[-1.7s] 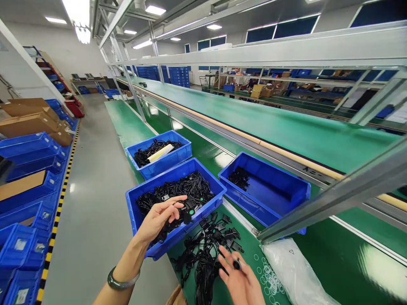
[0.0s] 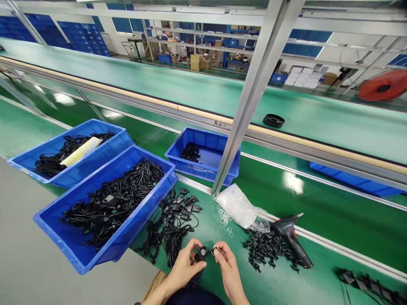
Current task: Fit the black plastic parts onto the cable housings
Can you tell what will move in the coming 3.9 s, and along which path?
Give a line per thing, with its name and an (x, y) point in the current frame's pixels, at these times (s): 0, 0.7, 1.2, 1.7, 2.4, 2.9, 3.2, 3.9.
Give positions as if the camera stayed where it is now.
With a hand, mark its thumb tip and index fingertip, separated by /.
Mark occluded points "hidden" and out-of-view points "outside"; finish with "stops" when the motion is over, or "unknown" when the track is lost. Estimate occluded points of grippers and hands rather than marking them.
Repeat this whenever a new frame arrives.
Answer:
small black plastic part: (212, 252) (204, 254) hidden hidden hidden hidden hidden hidden
small black plastic part: hidden hidden hidden hidden (225, 243) (211, 253) (208, 253) hidden
left hand: (205, 263)/(202, 250) (203, 265)/(204, 255) (201, 264)/(206, 253) (185, 226)/(186, 219) (212, 252)/(209, 244) (209, 263)/(207, 249) stops
right hand: (216, 249)/(214, 251) (207, 256)/(205, 257) (208, 250)/(211, 263) (222, 245)/(222, 242) (226, 245)/(226, 243) (214, 256)/(209, 254) (213, 256)/(208, 256) (209, 250)/(210, 256)

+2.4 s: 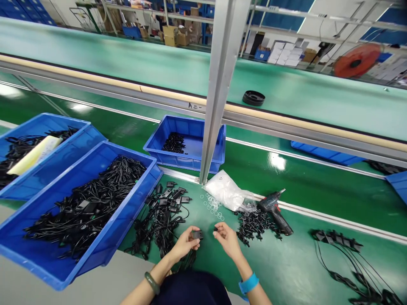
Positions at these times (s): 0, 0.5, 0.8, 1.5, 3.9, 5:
black cable housing with cord: (196, 235) (193, 242) (192, 243) (192, 243) hidden hidden
black cable housing with cord: hidden hidden hidden hidden (69, 209) (73, 267)
small black plastic part: (215, 229) (201, 242) (198, 243) hidden hidden hidden
small black plastic part: hidden hidden hidden hidden (111, 246) (85, 268)
left hand: (203, 240)/(200, 233) (198, 252)/(197, 239) (198, 252)/(197, 239) (199, 251)/(196, 240) (72, 216)/(74, 203) (90, 281)/(95, 259)
right hand: (216, 231)/(216, 229) (204, 244)/(199, 244) (203, 244)/(198, 245) (198, 239)/(200, 245) (107, 251)/(123, 242) (63, 283)/(85, 280)

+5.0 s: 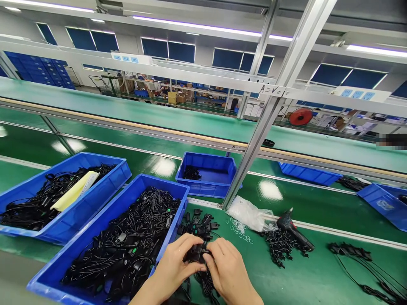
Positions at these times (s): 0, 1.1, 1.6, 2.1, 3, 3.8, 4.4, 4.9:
black cable housing with cord: (196, 252) (215, 220) hidden hidden hidden hidden hidden hidden
black cable housing with cord: hidden hidden hidden (163, 183) (177, 240) (177, 246) (206, 255) (203, 264)
small black plastic part: hidden hidden (282, 257) (287, 257) (185, 237) hidden hidden hidden
left hand: (206, 266)/(204, 248) (172, 205)/(166, 205) unknown
right hand: (207, 253)/(209, 259) (217, 224)/(219, 219) (281, 260)/(283, 258) (285, 253)/(285, 257) (190, 237)/(184, 238) (184, 239)/(189, 248) (202, 255)/(202, 246) (205, 259)/(200, 255)

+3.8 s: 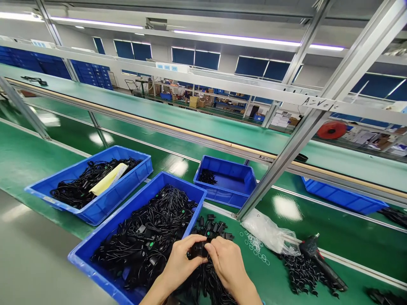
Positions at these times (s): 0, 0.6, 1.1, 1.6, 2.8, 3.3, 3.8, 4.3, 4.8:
black cable housing with cord: (198, 249) (224, 265) (221, 274) (222, 228) hidden hidden hidden hidden hidden
black cable housing with cord: hidden hidden (179, 230) (211, 228) (215, 257) (212, 260) (215, 253) (214, 236) hidden
left hand: (204, 258)/(207, 242) (194, 248)/(199, 239) (184, 233)/(183, 230) (216, 238)/(211, 222) (219, 269)/(222, 253) (215, 267)/(219, 254) (214, 261)/(217, 247) (195, 227)/(197, 219) (188, 216)/(189, 220)
right hand: (207, 244)/(211, 255) (221, 265)/(220, 256) (224, 270)/(218, 265) (225, 228)/(226, 228) (223, 255)/(220, 251) (219, 253)/(221, 263) (218, 248)/(219, 261) (218, 228)/(221, 244) (264, 245)/(261, 252)

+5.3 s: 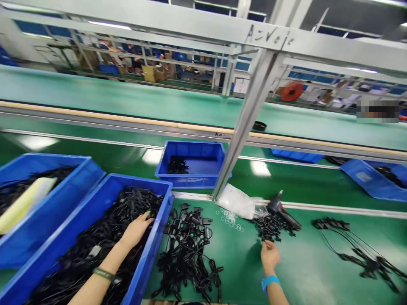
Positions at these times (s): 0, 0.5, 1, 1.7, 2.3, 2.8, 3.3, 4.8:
black cable housing with cord: hidden (160, 238) (161, 262) (170, 256) (186, 225) hidden hidden hidden
black cable housing with cord: hidden hidden hidden hidden hidden hidden (96, 213) (166, 276)
small black plastic part: (264, 242) (188, 240) (168, 264) (178, 252) hidden hidden hidden hidden
small black plastic part: hidden hidden hidden hidden hidden (266, 237) (259, 236) (174, 267)
left hand: (143, 225)/(153, 221) (161, 244)/(153, 243) (163, 263)/(158, 263) (166, 261)/(168, 258) (147, 224)/(151, 225) (157, 200)/(147, 203) (118, 226)/(120, 208) (168, 283)/(176, 263)
right hand: (265, 236)/(265, 242) (195, 246)/(193, 242) (175, 266)/(168, 268) (168, 265)/(174, 260) (184, 226)/(186, 219) (264, 233)/(265, 234) (259, 230)/(258, 235) (175, 271)/(184, 280)

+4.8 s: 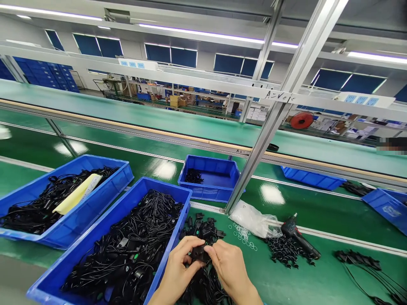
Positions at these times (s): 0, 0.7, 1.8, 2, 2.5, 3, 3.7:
black cable housing with cord: (199, 253) (204, 234) hidden hidden hidden hidden hidden
black cable housing with cord: hidden hidden hidden hidden (141, 233) (174, 245) (177, 247)
small black plastic part: hidden hidden (274, 257) (272, 260) (218, 241) (181, 244) (186, 247)
left hand: (199, 262)/(206, 246) (192, 286)/(195, 238) (159, 228)/(160, 228) (146, 241)/(150, 228) (141, 224)/(146, 229) (171, 246)/(174, 236) (175, 251)/(176, 241)
right hand: (209, 247)/(213, 260) (208, 233)/(206, 232) (275, 259)/(275, 260) (269, 257)/(270, 262) (219, 244)/(217, 241) (186, 245)/(182, 246) (184, 248)/(187, 254)

